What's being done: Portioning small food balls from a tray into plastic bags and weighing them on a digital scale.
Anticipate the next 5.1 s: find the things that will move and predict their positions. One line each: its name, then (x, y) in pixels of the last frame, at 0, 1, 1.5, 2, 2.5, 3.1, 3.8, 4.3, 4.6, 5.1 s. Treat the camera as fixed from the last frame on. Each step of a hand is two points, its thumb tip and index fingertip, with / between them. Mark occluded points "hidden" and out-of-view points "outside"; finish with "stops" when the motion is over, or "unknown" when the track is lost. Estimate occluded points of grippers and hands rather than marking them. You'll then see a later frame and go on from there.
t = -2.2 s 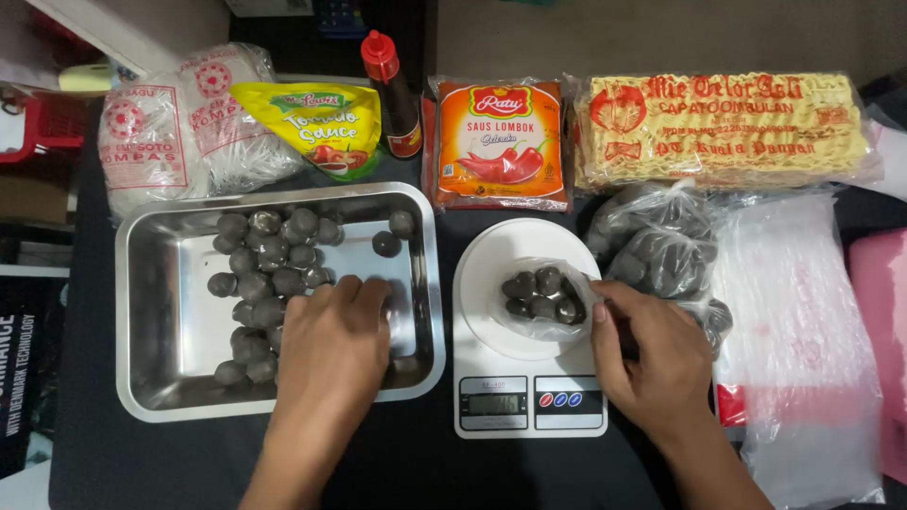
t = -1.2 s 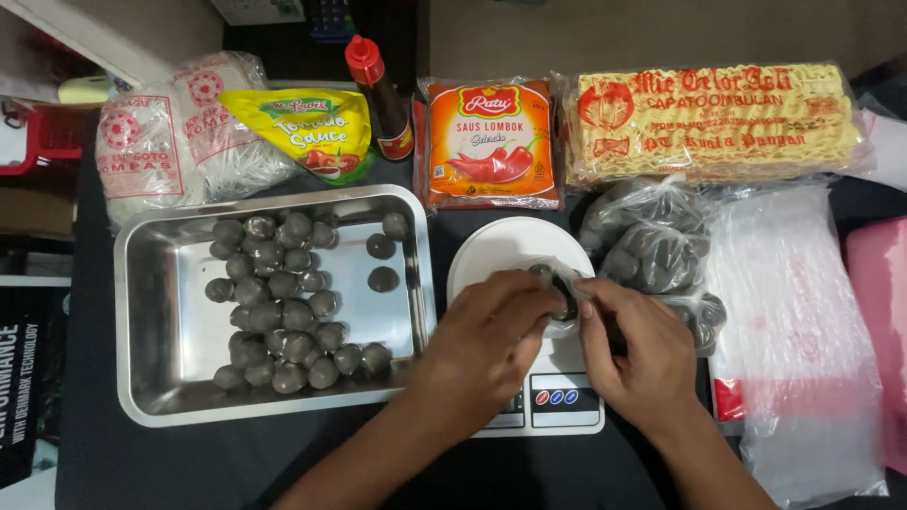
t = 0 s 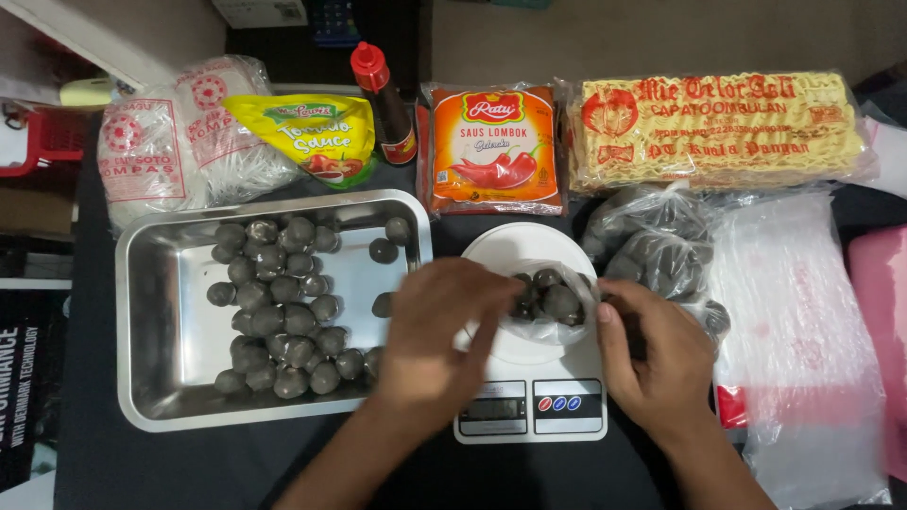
small dark food ball: (384, 305) (376, 295) (497, 299) (530, 301) stops
left hand: (499, 302)/(518, 289) (373, 322)/(373, 281) (503, 313)/(498, 288) (527, 321)/(532, 317) (526, 321)/(514, 257) (519, 322)/(538, 290) (516, 307)/(534, 277) (517, 303)/(515, 269) (503, 305)/(495, 261) (516, 302)/(512, 271)
right hand: (605, 309)/(604, 287) (584, 341)/(580, 330) (538, 339)/(540, 338) (595, 327)/(598, 322) (599, 315)/(596, 285) (599, 314)/(593, 291) (598, 314)/(593, 290) (596, 313)/(580, 296) (582, 319)/(581, 293) (584, 320)/(571, 299)

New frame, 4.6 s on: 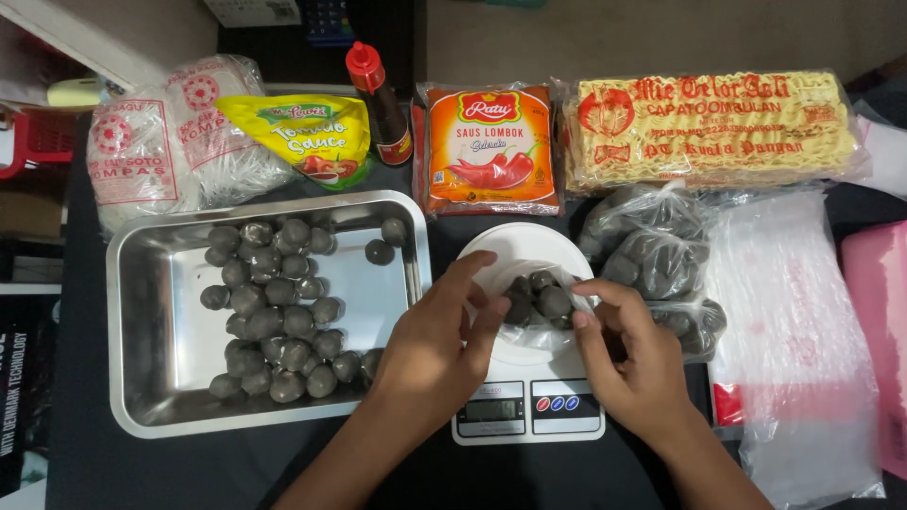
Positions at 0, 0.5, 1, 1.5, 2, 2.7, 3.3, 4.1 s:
left hand: (500, 306)/(492, 262) (513, 303)/(509, 272) (516, 327)/(523, 301) (517, 324)/(528, 308) (517, 314)/(497, 248) (515, 302)/(511, 270) (517, 323)/(519, 286) (484, 338)/(520, 313)
right hand: (579, 319)/(578, 294) (581, 321)/(567, 299) (567, 346)/(573, 338) (535, 356)/(542, 349) (584, 314)/(579, 282) (574, 315)/(569, 291) (583, 318)/(589, 302) (585, 318)/(583, 318)

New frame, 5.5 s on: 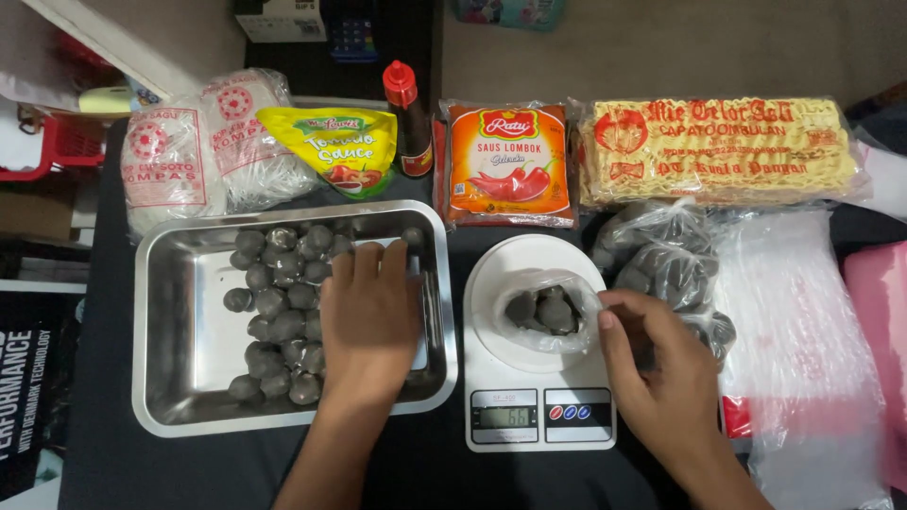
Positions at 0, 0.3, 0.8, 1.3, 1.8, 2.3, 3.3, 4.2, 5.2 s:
open clear plastic bag of dark balls: (546, 312) (545, 311) (548, 313) (569, 308) (571, 308) (567, 306) (562, 301) (558, 298) (551, 300)
small dark food ball: hidden (400, 262) (470, 270) (503, 280) (541, 291) (583, 304) hidden hidden hidden
left hand: (417, 283)/(401, 256) (395, 278)/(397, 247) (459, 291)/(462, 257) (562, 335)/(582, 307) (565, 322)/(565, 317) (547, 312)/(556, 295) (538, 293)/(528, 260) (550, 289)/(536, 259) (383, 369)/(405, 325)
right hand: (607, 320)/(604, 300) (608, 317)/(605, 297) (608, 314)/(601, 307) (620, 308)/(612, 306) (619, 308)/(614, 306) (619, 312)/(615, 301) (566, 349)/(565, 344) (573, 350)/(561, 339) (582, 347)/(578, 333)

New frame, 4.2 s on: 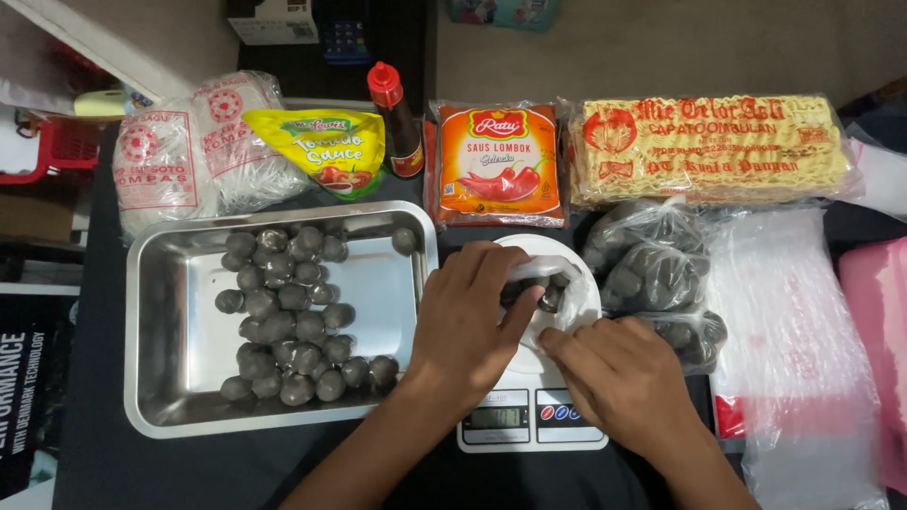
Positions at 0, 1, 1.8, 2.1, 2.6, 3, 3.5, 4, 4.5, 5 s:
small dark food ball: (383, 370) hidden (419, 295) (472, 301) (521, 308) hidden hidden hidden hidden hidden
left hand: (537, 289)/(523, 259) (372, 369)/(395, 326) (411, 309)/(422, 284) (468, 319)/(482, 279) (528, 327)/(532, 293) (542, 329)/(560, 309) (532, 329)/(565, 308) (555, 321)/(564, 294) (545, 323)/(576, 302) (540, 341)/(584, 308)
right hand: (560, 349)/(548, 339) (568, 346)/(563, 333) (584, 336)/(576, 326) (582, 342)/(570, 331) (572, 346)/(566, 330) (566, 345)/(568, 335) (572, 335)/(583, 302) (576, 328)/(597, 293) (586, 334)/(605, 303) (600, 328)/(618, 301)

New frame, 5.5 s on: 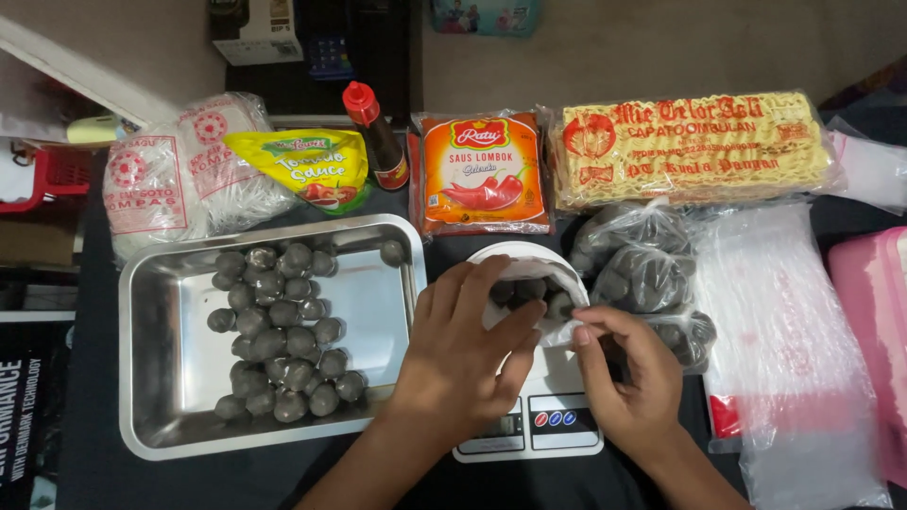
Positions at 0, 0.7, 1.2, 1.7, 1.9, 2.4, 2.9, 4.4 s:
open clear plastic bag of dark balls: (539, 297) (532, 301) (534, 303) (538, 305) (539, 306) (539, 309) (537, 313) (532, 315)
small dark food ball: hidden hidden (371, 301) (519, 317) (528, 319) stops
left hand: (529, 337)/(540, 307) (328, 342)/(326, 331) (367, 323)/(367, 288) (501, 333)/(512, 302) (504, 331)/(522, 296) (527, 330)/(524, 306) (509, 329)/(521, 317) (295, 343)/(292, 308)
right hand: (582, 332)/(579, 315) (589, 334)/(597, 307) (567, 363)/(549, 355) (546, 356)/(536, 347) (551, 358)/(535, 351) (546, 367)/(530, 358) (548, 368)/(527, 363) (553, 379)/(542, 366)

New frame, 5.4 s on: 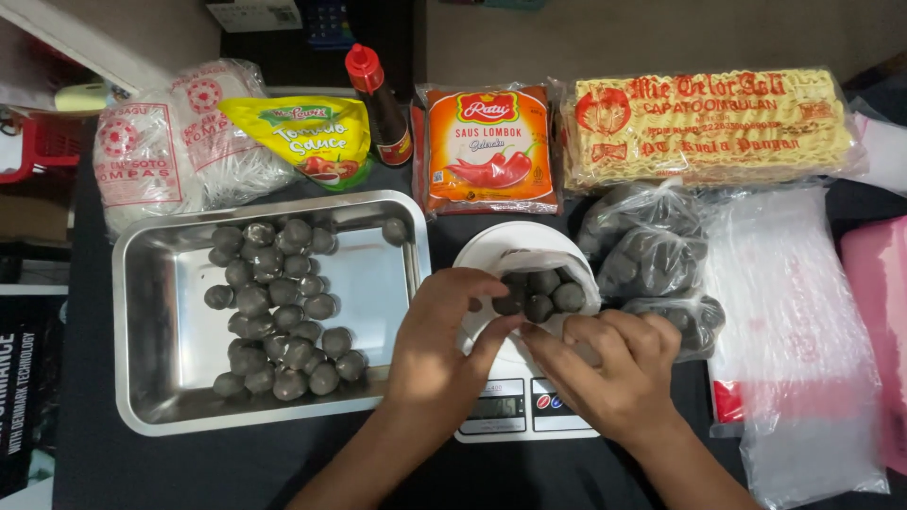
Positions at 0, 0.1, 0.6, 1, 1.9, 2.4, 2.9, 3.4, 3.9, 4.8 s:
open clear plastic bag of dark balls: (541, 295) (545, 293) (554, 288) (553, 290) (542, 307) (542, 338) (517, 321) (511, 326) (520, 321) (517, 315)
small dark food ball: (507, 300) (514, 302) (530, 306) hidden hidden hidden hidden hidden hidden hidden
left hand: (511, 315)/(503, 289) (515, 311)/(520, 294) (515, 348)/(544, 306) (526, 341)/(541, 314) (493, 315)/(498, 294) (543, 397)/(515, 297) (522, 365)/(494, 278) (486, 361)/(494, 268) (493, 349)/(499, 323) (507, 352)/(521, 311)
right hand: (525, 338)/(532, 331) (532, 342)/(532, 335) (550, 339)/(549, 331) (547, 342)/(553, 337) (604, 316)/(601, 284) (614, 330)/(616, 314) (531, 370)/(564, 271) (523, 379)/(547, 278) (544, 356)/(559, 278) (531, 348)/(552, 281)

